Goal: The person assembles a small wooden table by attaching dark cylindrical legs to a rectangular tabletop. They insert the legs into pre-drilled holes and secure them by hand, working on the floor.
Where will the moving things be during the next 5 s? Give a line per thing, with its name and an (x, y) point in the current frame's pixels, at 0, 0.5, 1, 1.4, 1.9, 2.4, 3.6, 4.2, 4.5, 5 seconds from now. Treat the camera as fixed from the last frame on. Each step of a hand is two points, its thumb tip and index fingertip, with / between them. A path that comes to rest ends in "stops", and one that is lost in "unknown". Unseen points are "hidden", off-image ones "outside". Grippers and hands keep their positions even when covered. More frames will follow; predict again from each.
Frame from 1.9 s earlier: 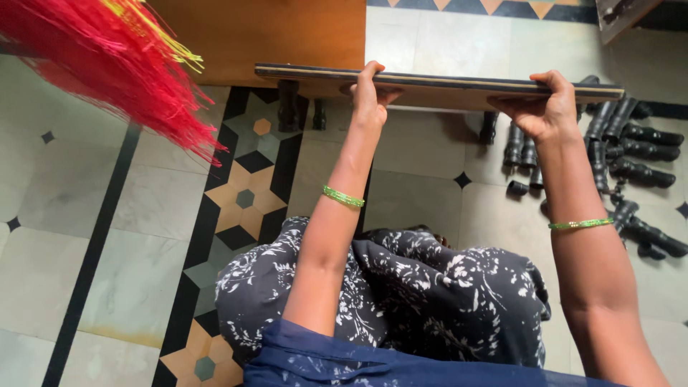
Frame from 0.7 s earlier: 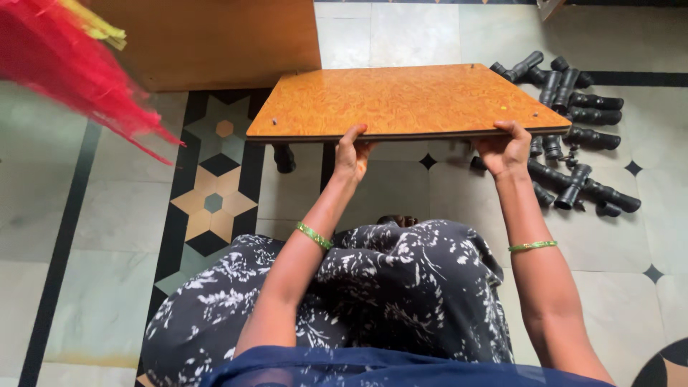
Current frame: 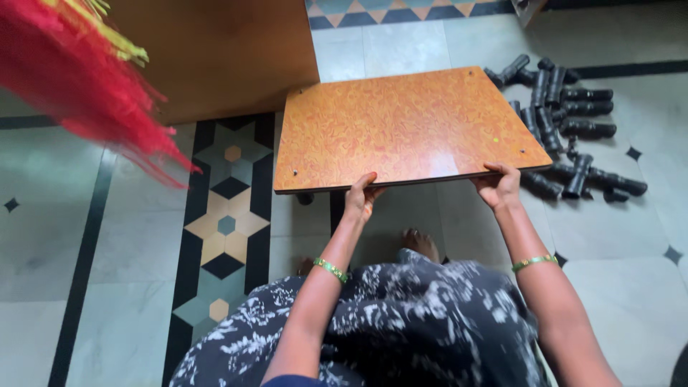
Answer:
orange wooden tabletop board: (403, 127) (392, 140) (393, 141) (394, 142) (404, 145) (398, 147) (400, 142) (398, 143) (399, 144) (405, 148)
left hand: (370, 174)/(374, 173) (366, 200)/(368, 198) (368, 201)/(369, 200) (334, 196)/(336, 198) (300, 196)/(313, 200) (303, 196)/(305, 195) (293, 189)/(299, 188) (279, 196)/(300, 192) (290, 196)/(299, 193) (306, 197)/(306, 195)
right hand: (491, 163)/(480, 157) (468, 187)/(462, 180) (470, 187)/(466, 188) (467, 188)/(463, 189) (420, 193)/(415, 193) (363, 202)/(356, 211) (370, 199)/(363, 201) (358, 207)/(358, 213) (335, 226)/(345, 223) (311, 211)/(315, 202)

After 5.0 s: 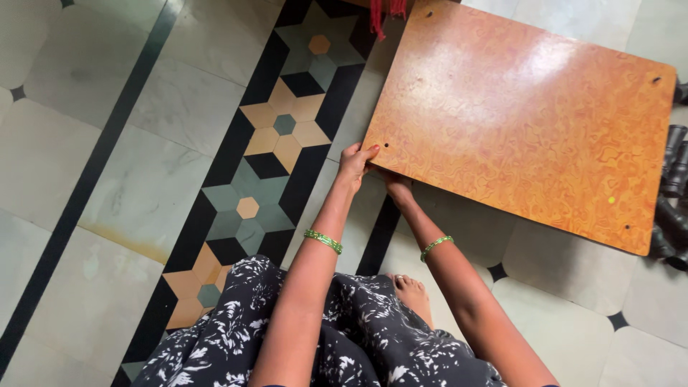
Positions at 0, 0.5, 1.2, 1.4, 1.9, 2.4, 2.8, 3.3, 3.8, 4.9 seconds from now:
left hand: (379, 146)/(378, 142) (381, 144)/(379, 140) (379, 145)/(376, 140) (377, 146)/(374, 141) (380, 146)/(374, 141) (381, 148)/(376, 146) (384, 142)/(364, 134) (485, 171)/(487, 149) (588, 236)/(656, 216) (603, 222)/(668, 225)
right hand: (377, 162)/(385, 152) (383, 166)/(388, 161) (380, 164)/(386, 161) (383, 161)/(393, 152) (385, 158)/(390, 152) (415, 202)/(418, 198) (540, 228)/(546, 222) (612, 232)/(640, 219) (623, 230)/(624, 221) (630, 231)/(630, 221)

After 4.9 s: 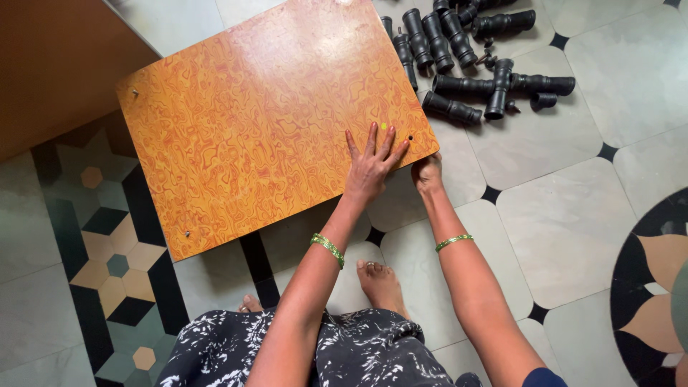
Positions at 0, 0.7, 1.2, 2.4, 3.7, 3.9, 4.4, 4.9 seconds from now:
orange wooden tabletop board: (274, 120) (274, 120) (277, 123) (271, 128) (257, 128) stops
black cylindrical table leg: (451, 109) (451, 109) (451, 109) (451, 109) (451, 109) (451, 109) (451, 109) (437, 110)
left hand: (377, 166)/(409, 140) (390, 182)/(390, 145) (287, 177)/(274, 161) (193, 222)/(175, 226) (285, 187)/(249, 151) (285, 190)/(251, 151) (290, 188)/(260, 151) (282, 185)/(270, 164)
right hand: (421, 143)/(418, 134) (431, 141)/(440, 126) (392, 147)/(408, 126) (410, 132)/(414, 137) (353, 158)/(372, 114) (351, 158)/(368, 113) (427, 104)/(433, 97) (440, 124)/(452, 103)

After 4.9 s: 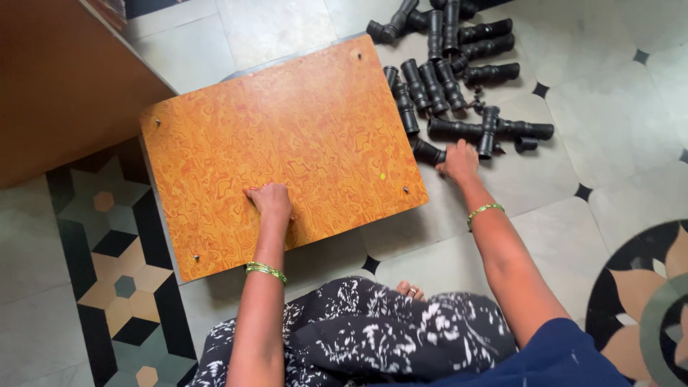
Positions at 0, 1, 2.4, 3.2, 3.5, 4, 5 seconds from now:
black cylindrical table leg: (435, 156) (438, 116) (370, 49) (366, 47) (364, 49) (364, 53) (354, 48)
left hand: (288, 216)/(277, 195) (289, 204)/(276, 184) (308, 133)/(315, 109) (304, 136)/(315, 106) stops
right hand: (438, 169)/(449, 151) (423, 129)/(425, 115) (361, 77)/(376, 50) (357, 66)/(379, 40) (355, 70)/(376, 42) (361, 67)/(366, 42) (363, 51)/(345, 22)

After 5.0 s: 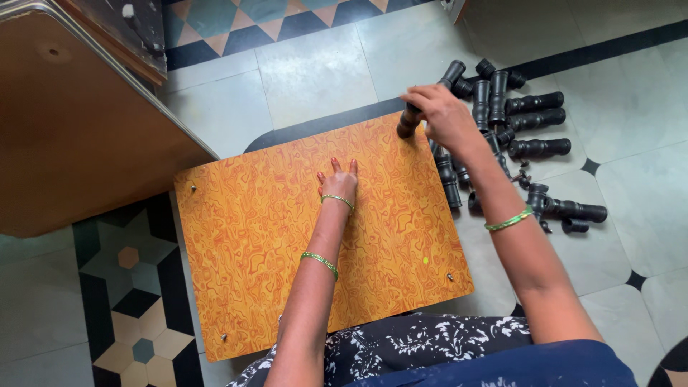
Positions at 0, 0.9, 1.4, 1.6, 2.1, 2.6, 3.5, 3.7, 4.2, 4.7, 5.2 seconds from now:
short black leg cap: (462, 87) (462, 87) (462, 87) (462, 87) (462, 87) (462, 87) (462, 87) (462, 87) (462, 87) (449, 97) (437, 86)
left hand: (339, 187)/(352, 156) (340, 186)/(351, 157) (341, 183)/(350, 157) (340, 184)/(351, 156) (341, 181)/(350, 155) (342, 181)/(351, 156) (340, 184)/(350, 152) (355, 210)/(344, 160) (357, 217)/(343, 160) (361, 214)/(345, 155) (364, 218)/(348, 159)
right hand: (416, 118)/(400, 91) (407, 116)/(425, 94) (412, 111)/(408, 91) (418, 121)/(405, 89) (405, 116)/(421, 92) (409, 112)/(413, 88) (423, 112)/(432, 99) (445, 125)/(452, 120) (438, 112)/(450, 97) (439, 110)/(446, 92) (430, 98)/(440, 74)

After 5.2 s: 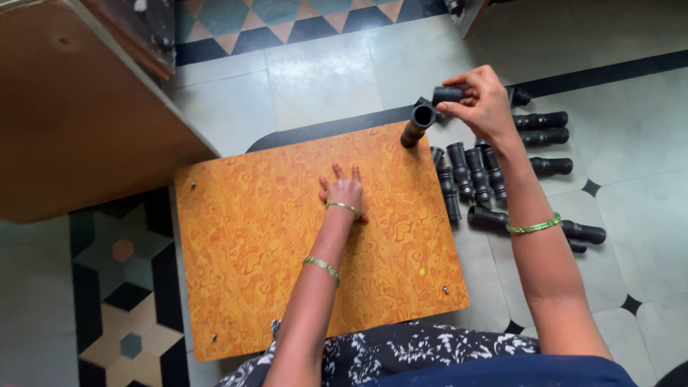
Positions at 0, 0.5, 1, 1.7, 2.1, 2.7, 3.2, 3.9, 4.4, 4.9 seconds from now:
short black leg cap: (448, 95) (429, 107) (429, 109) (429, 110) (427, 110) (426, 109) (423, 111) (424, 108) stops
right hand: (438, 106)/(449, 84) (424, 123)/(426, 94) (423, 122)/(428, 97) (427, 121)/(430, 98) (419, 128)/(433, 94) (415, 118)/(432, 97) (417, 123)/(421, 90) (417, 122)/(428, 99) (424, 120)/(415, 100) (427, 116)/(419, 100)

